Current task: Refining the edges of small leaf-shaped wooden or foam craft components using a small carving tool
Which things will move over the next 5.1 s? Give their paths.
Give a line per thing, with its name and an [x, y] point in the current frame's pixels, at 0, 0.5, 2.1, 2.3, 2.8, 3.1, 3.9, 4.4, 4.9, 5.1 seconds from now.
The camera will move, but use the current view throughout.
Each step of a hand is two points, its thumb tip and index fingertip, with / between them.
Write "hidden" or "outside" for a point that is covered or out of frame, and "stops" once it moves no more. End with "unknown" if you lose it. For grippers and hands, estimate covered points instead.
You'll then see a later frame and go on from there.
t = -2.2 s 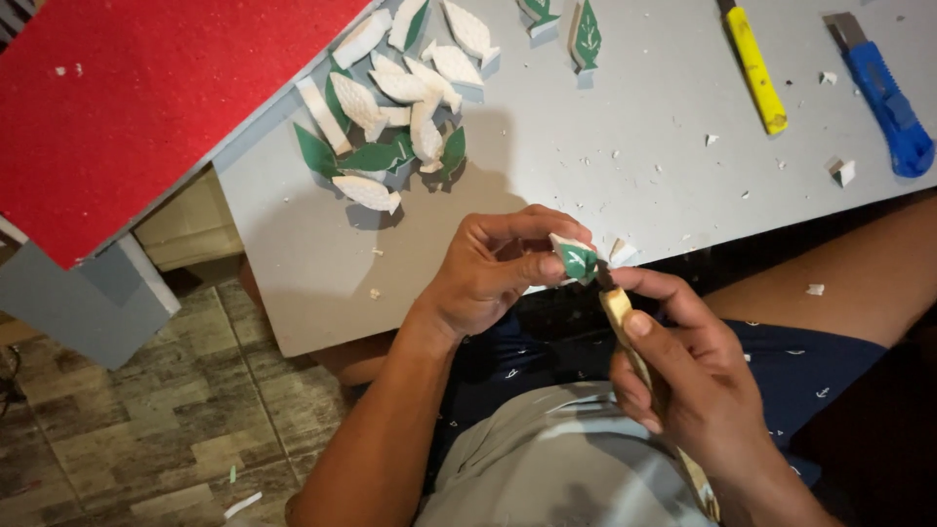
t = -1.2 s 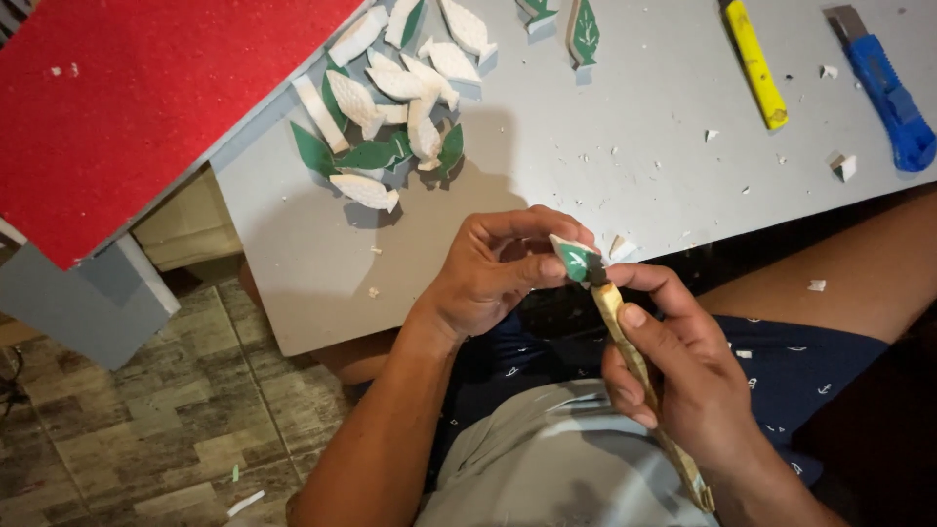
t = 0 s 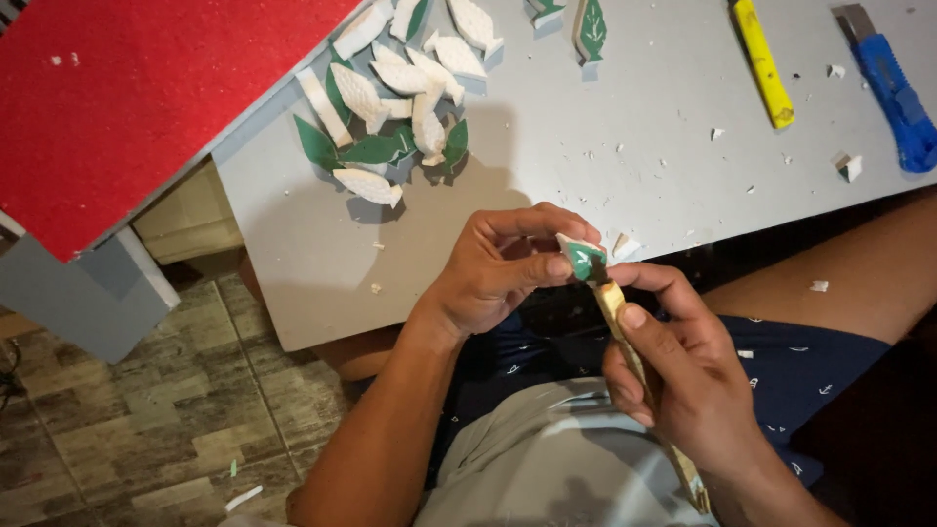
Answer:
green and white foam leaf: [581, 259] [579, 263] [618, 146] [615, 151] [600, 175] [586, 180] [642, 232] [611, 305] [590, 291] [589, 295]
wooden-handled carving knife: [641, 372] [640, 371] [660, 238] [661, 236] [644, 246] [640, 244] [698, 299] [689, 375] [693, 431] [667, 433]
right hand: [633, 309]/[602, 275] [627, 319]/[604, 261] [623, 172]/[628, 162] [614, 177]/[622, 155] [603, 185]/[616, 160] [585, 200]/[598, 181] [653, 257]/[646, 239] [616, 331]/[615, 307] [683, 341]/[611, 354] [655, 345]/[592, 371]

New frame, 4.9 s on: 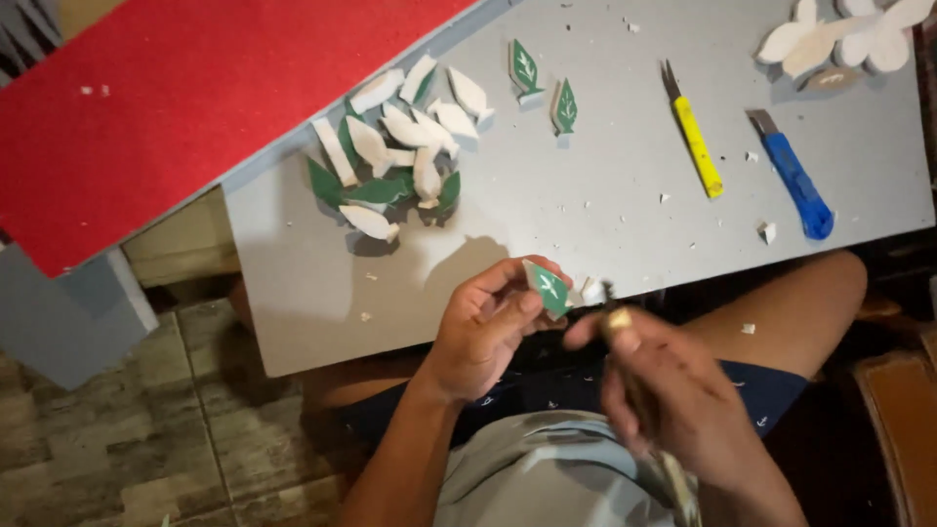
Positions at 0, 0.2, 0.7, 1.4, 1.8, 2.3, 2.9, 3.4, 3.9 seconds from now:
green and white foam leaf: [548, 288] [547, 292] [550, 297] [553, 295] [558, 298] stops
wooden-handled carving knife: [641, 403] [620, 410] [618, 409] [620, 411] [619, 412] stops
left hand: [532, 301]/[554, 272] [536, 306]/[555, 273] [543, 314]/[566, 283] [541, 313]/[560, 272] [549, 317]/[566, 281] [557, 319]/[572, 288] [557, 323]/[574, 291] [560, 322]/[576, 290] [548, 318]/[564, 281]
right hand: [627, 325]/[568, 344] [604, 333]/[552, 363] [598, 335]/[547, 357] [611, 332]/[552, 342] [607, 335]/[549, 342] [602, 338]/[547, 342] [609, 339]/[553, 349] [604, 340]/[546, 345] [615, 343]/[557, 360]

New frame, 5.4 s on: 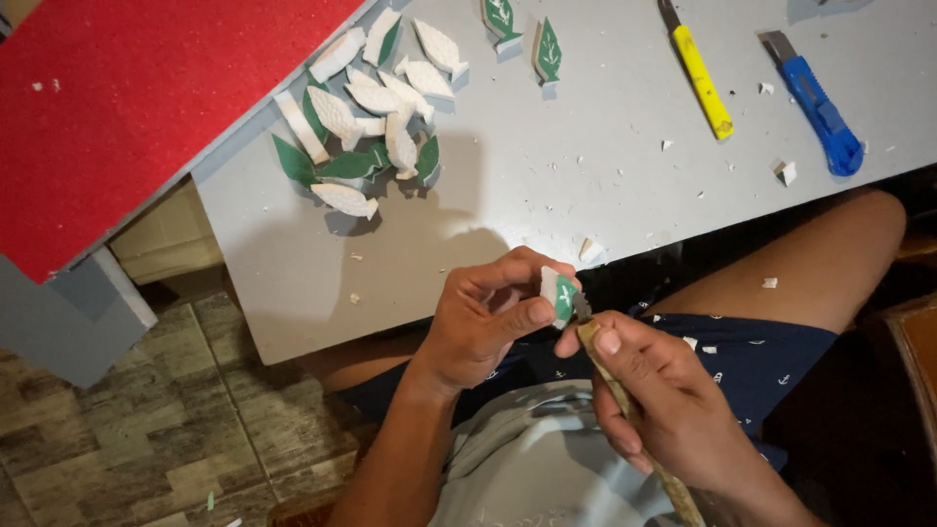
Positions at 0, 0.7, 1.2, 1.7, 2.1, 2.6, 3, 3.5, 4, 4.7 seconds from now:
green and white foam leaf: [558, 297] [556, 288] [560, 294] [561, 296] [562, 296] [558, 303] [558, 304] [556, 308] [564, 309] [569, 312]
wooden-handled carving knife: [630, 410] [648, 403] [620, 391] [620, 391] [621, 392] [622, 395] [621, 398] [621, 402] [635, 416] [640, 418]
left hand: [548, 314]/[567, 279] [538, 303]/[560, 261] [535, 315]/[542, 264] [538, 317]/[552, 277] [534, 319]/[551, 282] [534, 319]/[557, 291] [537, 322]/[557, 289] [533, 323]/[553, 288] [540, 316]/[570, 293] [543, 319]/[575, 295]
right hand: [612, 327]/[557, 355] [621, 382]/[606, 312] [591, 386]/[586, 324] [590, 383]/[577, 329] [590, 385]/[576, 329] [594, 388]/[576, 332] [593, 392]/[577, 336] [598, 395]/[576, 341] [623, 360]/[577, 335] [628, 360]/[581, 334]

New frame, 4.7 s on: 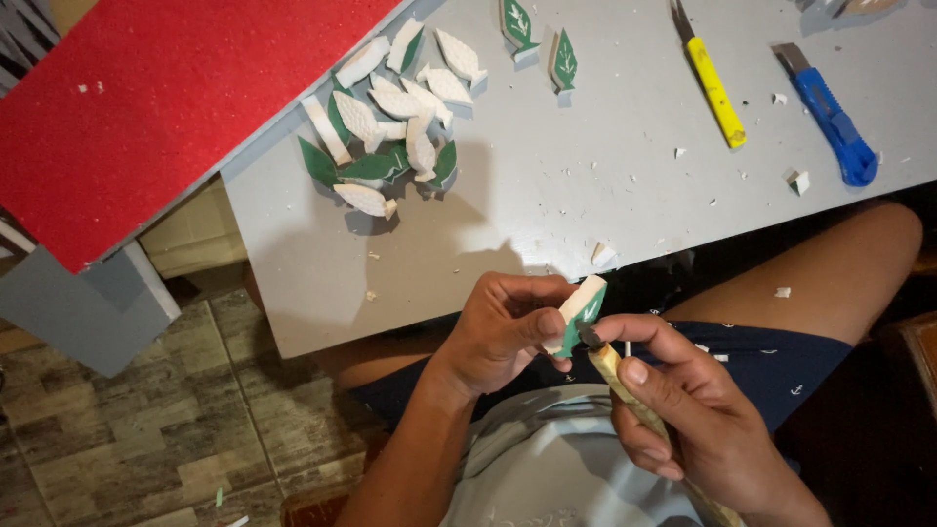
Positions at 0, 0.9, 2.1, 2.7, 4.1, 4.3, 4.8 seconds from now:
green and white foam leaf: [580, 313] [583, 315] [585, 314] [575, 304] [558, 286] [561, 291] [565, 295]
wooden-handled carving knife: [649, 419] [658, 418] [661, 422] [628, 400] [613, 383] stops
left hand: [554, 320]/[585, 296] [563, 320]/[588, 300] [569, 323]/[589, 297] [555, 321]/[578, 282] [534, 299]/[552, 281] [540, 303]/[560, 293] [545, 311]/[564, 304]
right hand: [638, 361]/[591, 335] [642, 359]/[599, 334] [640, 364]/[596, 340] [602, 384]/[594, 333] [590, 374]/[584, 317] [588, 375]/[580, 321] [588, 382]/[583, 331]

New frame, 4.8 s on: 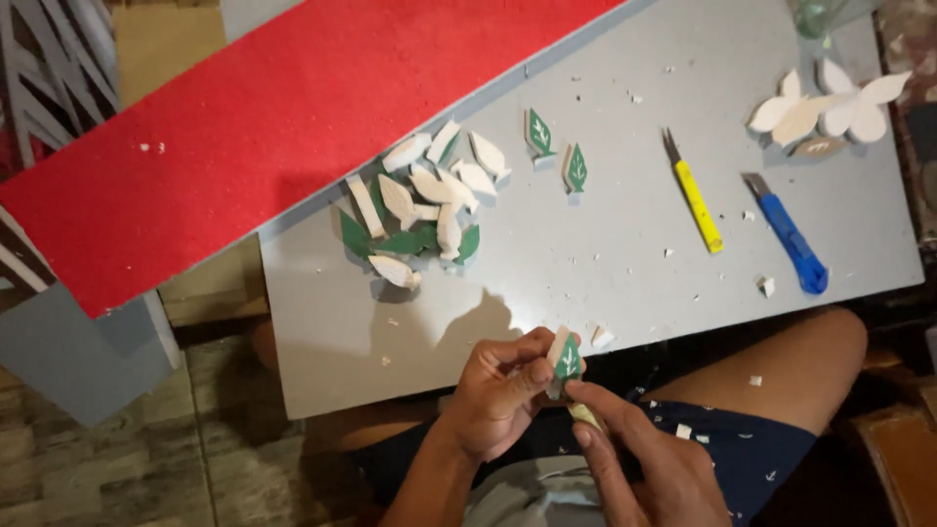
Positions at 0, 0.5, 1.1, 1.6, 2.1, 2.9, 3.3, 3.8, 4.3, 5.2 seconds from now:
green and white foam leaf: [565, 359] [568, 366] [570, 372] [564, 363] [563, 366] [571, 367] [561, 352] [548, 335] [562, 254] [580, 212]
wooden-handled carving knife: [602, 438] [604, 439] [618, 450] [630, 451] [626, 448] [632, 448] [621, 436] [635, 433] [663, 395] [631, 315]
left hand: [548, 372]/[564, 367] [553, 383]/[567, 370] [557, 383]/[571, 361] [543, 370]/[565, 344] [546, 370]/[568, 354] [561, 377]/[575, 351] [544, 358]/[560, 333] [533, 341]/[548, 315] [545, 261]/[564, 228] [565, 215]/[592, 188]
right hand: [584, 440]/[577, 393] [587, 441]/[577, 393] [598, 444]/[587, 394] [619, 424]/[588, 386] [616, 414]/[583, 380] [619, 421]/[587, 387] [604, 412]/[578, 371] [621, 408]/[590, 372] [637, 349]/[603, 315] [603, 279]/[599, 238]

